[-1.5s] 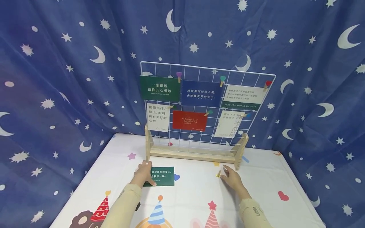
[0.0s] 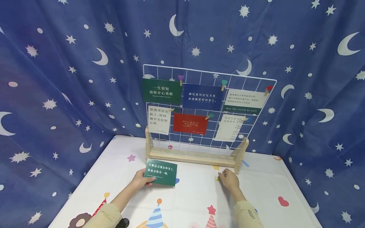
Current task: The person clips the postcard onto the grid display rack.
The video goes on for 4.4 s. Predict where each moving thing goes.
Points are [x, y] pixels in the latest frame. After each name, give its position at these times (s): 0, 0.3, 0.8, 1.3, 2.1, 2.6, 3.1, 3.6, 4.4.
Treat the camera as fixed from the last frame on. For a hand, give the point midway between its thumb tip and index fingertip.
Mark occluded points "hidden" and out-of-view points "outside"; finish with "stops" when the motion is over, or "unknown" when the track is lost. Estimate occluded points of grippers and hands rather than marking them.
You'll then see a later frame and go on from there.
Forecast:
green postcard with two lines of small white text: [161, 172] [164, 170] [169, 168] [171, 169] [172, 167] [173, 166] [174, 166] [176, 164] [178, 162]
wooden clip with yellow heart: [218, 178] [218, 178] [218, 178] [219, 174] [220, 168] [218, 167] [217, 166] [215, 165] [216, 162]
left hand: [153, 175] [157, 174] [161, 171] [163, 171] [163, 170] [165, 169] [166, 169] [167, 167] [170, 165]
right hand: [220, 174] [221, 174] [220, 175] [220, 176] [219, 169] [214, 166] [214, 167] [213, 165] [213, 161]

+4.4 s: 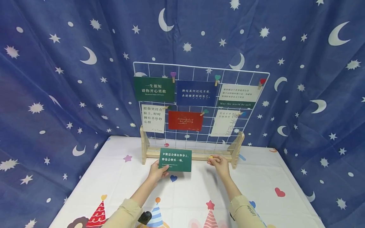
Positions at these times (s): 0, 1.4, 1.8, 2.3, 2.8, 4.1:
green postcard with two lines of small white text: [175, 160] [182, 148] [183, 144] [183, 142] [183, 141] hidden
wooden clip with yellow heart: [213, 158] [204, 139] [203, 135] [202, 134] [201, 133] hidden
left hand: [167, 164] [173, 152] [175, 148] [174, 146] [174, 145] unknown
right hand: [210, 157] [205, 138] [204, 135] [203, 133] [202, 133] unknown

